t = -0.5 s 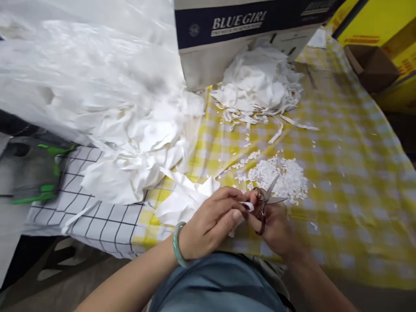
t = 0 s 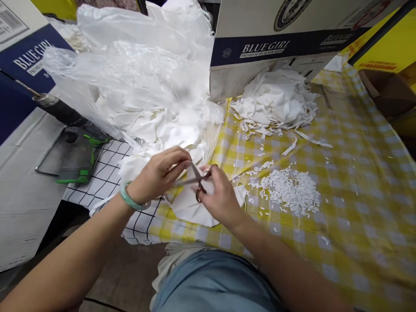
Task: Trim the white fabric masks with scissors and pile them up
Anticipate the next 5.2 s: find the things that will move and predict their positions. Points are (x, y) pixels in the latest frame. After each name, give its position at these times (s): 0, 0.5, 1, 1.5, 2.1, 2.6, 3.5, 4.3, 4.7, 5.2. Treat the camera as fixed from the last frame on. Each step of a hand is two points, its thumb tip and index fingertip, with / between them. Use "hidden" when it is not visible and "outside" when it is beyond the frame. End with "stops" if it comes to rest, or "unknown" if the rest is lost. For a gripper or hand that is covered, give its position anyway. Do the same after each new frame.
metal scissors: (200, 179) (268, 89) (235, 175) (240, 176) (250, 206) (249, 207) (263, 213) (234, 183) (232, 186) (283, 108)
white fabric mask: (195, 204) (179, 158) (204, 193) (221, 188) (218, 178) (217, 178) (230, 179) (187, 189) (197, 194) (167, 189)
right hand: (199, 187)/(208, 176) (212, 128)/(224, 131) (216, 184)/(222, 176) (217, 183)/(221, 180) (238, 219)/(256, 220) (236, 221)/(257, 224) (254, 217)/(272, 232) (220, 197)/(229, 182) (224, 197)/(222, 182) (234, 131)/(249, 136)

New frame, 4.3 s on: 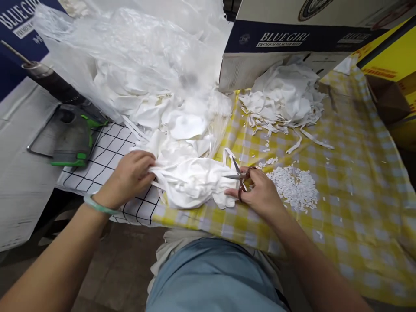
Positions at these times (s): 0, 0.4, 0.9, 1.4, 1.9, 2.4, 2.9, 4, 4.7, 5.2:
metal scissors: (240, 177) (240, 180) (326, 100) (269, 142) (245, 158) (213, 183) (378, 40) (230, 181) (270, 164) (260, 181)
white fabric mask: (194, 180) (212, 179) (224, 153) outside (203, 187) (193, 210) (294, 73) (285, 88) stops
white fabric mask: hidden hidden hidden hidden hidden hidden hidden (176, 169) (212, 185) (222, 192)
left hand: (156, 173)/(158, 171) (198, 199)/(199, 189) (152, 157)/(151, 152) (164, 152)/(168, 141) (190, 187)/(191, 190) (196, 195)/(207, 181) (319, 69)/(315, 49) (194, 204)/(199, 200) (189, 183)/(193, 184) (233, 176)/(234, 195)
right hand: (225, 190)/(235, 176) (231, 190)/(230, 176) (265, 122)/(278, 128) unknown

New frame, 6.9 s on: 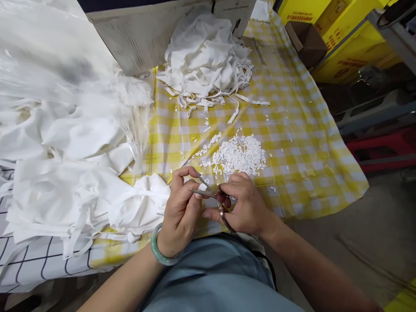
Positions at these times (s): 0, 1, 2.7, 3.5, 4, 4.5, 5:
metal scissors: (216, 195) (232, 191) hidden (137, 173) (144, 172) (156, 175) (193, 193)
white fabric mask: (140, 204) (160, 199) (108, 86) (104, 205) (107, 201) (98, 207) (130, 194)
left hand: (199, 191)/(209, 200) (217, 181)/(222, 194) (90, 250)/(125, 238) (90, 227)/(110, 219) (109, 233)/(138, 234) (132, 220)/(156, 227) (159, 192)/(177, 201)
right hand: (202, 213)/(226, 208) (221, 194)/(242, 203) unknown

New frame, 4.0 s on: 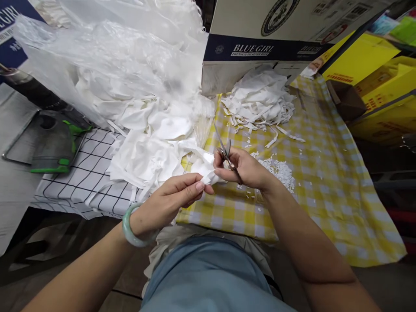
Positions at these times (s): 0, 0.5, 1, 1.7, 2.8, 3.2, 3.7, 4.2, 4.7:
metal scissors: (227, 157) (231, 161) (242, 185) (232, 178) (235, 191) (237, 193) (258, 197) (251, 198) (269, 119)
white fabric mask: (203, 166) (197, 169) (201, 174) (202, 178) (205, 174) (204, 175) (210, 180) (211, 183) (235, 126)
left hand: (207, 183)/(212, 194) (227, 178)/(234, 189) (227, 173)/(235, 184) (228, 169)/(234, 182) (228, 181)/(236, 191) (230, 182)/(237, 190) (255, 184)/(258, 195) (210, 180)/(211, 187) (245, 112)/(250, 106)
right hand: (213, 177)/(218, 169) (216, 178)/(220, 171) (223, 189)/(229, 181) (218, 183)/(223, 184) (226, 199)/(244, 201) (228, 198)/(244, 203) (249, 199)/(265, 212) (238, 200)/(247, 182) (256, 119)/(262, 111)

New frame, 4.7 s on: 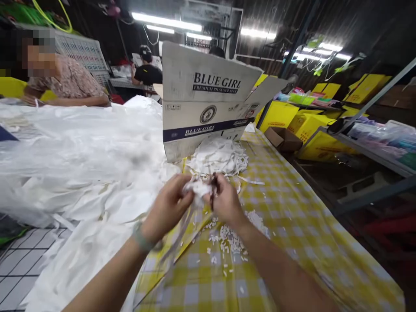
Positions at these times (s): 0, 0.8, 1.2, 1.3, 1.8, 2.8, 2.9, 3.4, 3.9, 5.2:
metal scissors: (213, 189) (144, 268) outside (155, 297) (199, 228) (202, 225) (197, 224) (176, 218) (207, 264) (226, 267)
white fabric mask: (197, 189) (216, 154) stops
white fabric mask: hidden (99, 276) (94, 296) (82, 300) (99, 293) (154, 284) (158, 287) (152, 304) (148, 277) (169, 269)
left hand: (191, 189)/(195, 182) (90, 309)/(91, 307) (40, 290)/(57, 288) outside outside (127, 294)/(148, 275) (143, 295)/(159, 281) (175, 271)/(183, 283) (188, 257)/(194, 268) (216, 254)/(218, 269)
right hand: (203, 192)/(206, 183) (132, 295)/(142, 271) outside outside/(139, 303) (179, 243)/(190, 233) (179, 251)/(190, 236) (176, 252)/(186, 235) (161, 231)/(169, 227) (195, 284)/(212, 272) (215, 276)/(235, 285)

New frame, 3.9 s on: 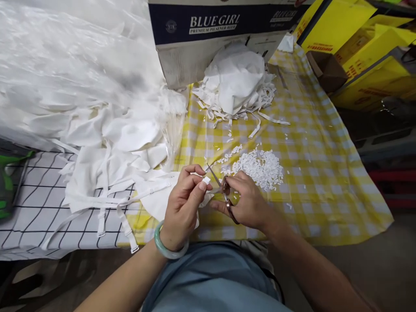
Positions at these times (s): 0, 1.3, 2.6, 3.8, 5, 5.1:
metal scissors: (222, 190) (239, 194) (210, 192) (220, 199) (222, 201) (224, 201)
white fabric mask: (162, 195) (185, 191) (160, 199) (165, 199) (172, 196) (173, 196)
left hand: (204, 182)/(211, 192) (234, 183)/(235, 195) (172, 223)/(176, 227) (199, 192)/(206, 204) (209, 197)/(218, 206) (212, 196)/(218, 207)
right hand: (210, 203)/(226, 196) (228, 199)/(247, 207) (184, 214)/(180, 187) (204, 219)/(219, 204) (206, 217)/(230, 213) (209, 214)/(233, 213)

